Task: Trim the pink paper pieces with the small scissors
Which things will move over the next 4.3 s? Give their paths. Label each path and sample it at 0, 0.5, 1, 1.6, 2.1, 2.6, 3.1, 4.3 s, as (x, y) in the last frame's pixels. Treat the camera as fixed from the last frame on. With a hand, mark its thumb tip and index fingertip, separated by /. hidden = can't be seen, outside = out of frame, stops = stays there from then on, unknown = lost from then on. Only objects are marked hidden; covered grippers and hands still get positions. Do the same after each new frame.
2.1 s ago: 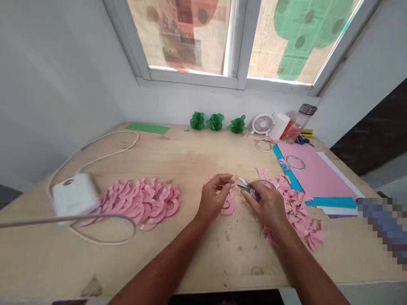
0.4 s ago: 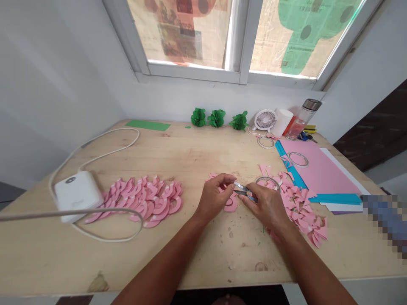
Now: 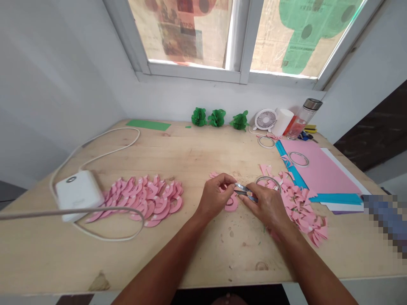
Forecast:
left hand: (235, 186)/(237, 186) (234, 186)/(237, 186) (233, 183)/(234, 183) (234, 186)/(236, 175) (232, 185)/(234, 173) (233, 188)/(237, 169) (234, 191)/(247, 177) (234, 193)/(249, 177)

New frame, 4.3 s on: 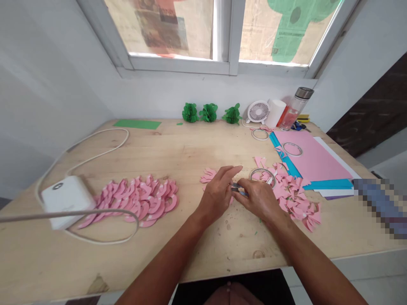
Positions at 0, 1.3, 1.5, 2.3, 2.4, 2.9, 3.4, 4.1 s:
small scissors with blue handles: (242, 191) (251, 180) (251, 180) (257, 178) (254, 179) hidden hidden hidden
left hand: (228, 187)/(242, 170) (224, 177)/(217, 156) (224, 177)/(215, 157) (223, 176)/(215, 157) (222, 175)/(215, 158) (227, 178)/(219, 160) (230, 181)/(224, 162) (233, 183)/(226, 161)
right hand: (234, 191)/(238, 190) (244, 181)/(249, 180) (246, 180)/(250, 181) (254, 177)/(254, 177) (256, 176)/(256, 177) (244, 180)/(241, 180) (242, 182)/(239, 184) (239, 183)/(240, 186)

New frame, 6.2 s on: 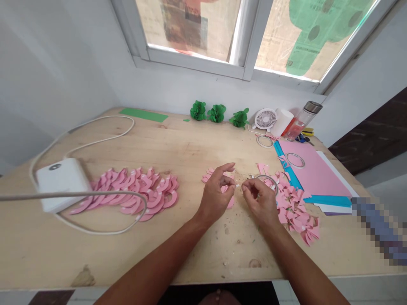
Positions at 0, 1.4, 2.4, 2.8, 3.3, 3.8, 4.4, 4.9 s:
left hand: (234, 187)/(234, 165) (232, 186)/(233, 165) (215, 179)/(215, 157) (225, 186)/(223, 163) (225, 189)/(225, 165) (228, 190)/(227, 166) stops
right hand: (245, 188)/(243, 191) (244, 190)/(240, 192) (245, 187)/(241, 186) (245, 188)/(240, 188) (240, 193)/(234, 186) stops

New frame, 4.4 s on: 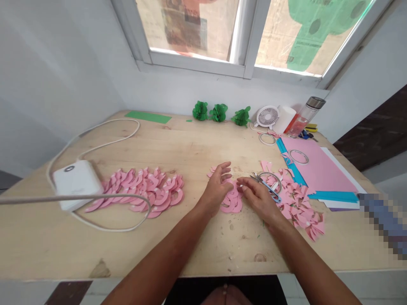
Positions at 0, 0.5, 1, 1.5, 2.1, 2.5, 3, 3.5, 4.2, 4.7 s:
small bunch of curved pink paper pieces: (232, 197) (232, 198) (233, 198) (232, 198) (232, 199) (232, 199) (233, 199) (236, 202) (235, 204) (235, 205)
left hand: (233, 187)/(231, 164) (233, 187)/(230, 164) (233, 186)/(230, 164) (234, 186)/(229, 164) (234, 187)/(229, 165) (234, 187)/(229, 164) (232, 186)/(228, 163) (230, 191)/(225, 169) (229, 194)/(219, 173) (224, 189)/(216, 169)

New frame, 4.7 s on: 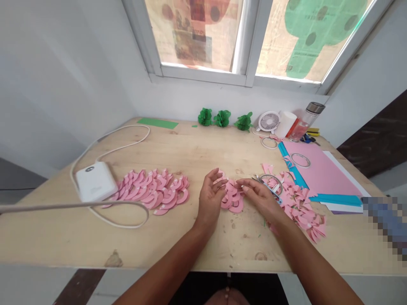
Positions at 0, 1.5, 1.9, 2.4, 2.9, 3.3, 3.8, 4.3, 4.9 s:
left hand: (226, 189)/(218, 170) (228, 184)/(222, 170) (232, 189)/(223, 170) (228, 189)/(222, 169) (228, 187)/(220, 169) (226, 186)/(218, 167) (221, 184)/(214, 163) (230, 189)/(225, 167) (233, 191)/(227, 169)
right hand: (243, 187)/(235, 183) (246, 186)/(239, 180) (245, 185)/(239, 179) (248, 183)/(240, 178) (250, 182)/(241, 178) (251, 180)/(244, 175) (244, 184)/(238, 179) (248, 184)/(240, 179) (247, 183)/(238, 182)

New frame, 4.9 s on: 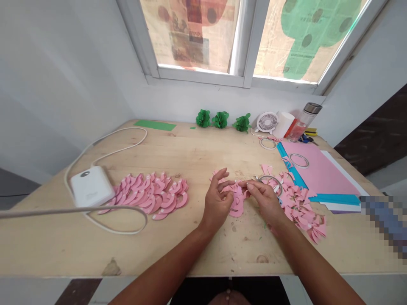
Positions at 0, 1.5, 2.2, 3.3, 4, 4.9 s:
right hand: (248, 186)/(238, 184) (243, 192)/(233, 186) (241, 192)/(234, 187) (242, 195)/(237, 195) stops

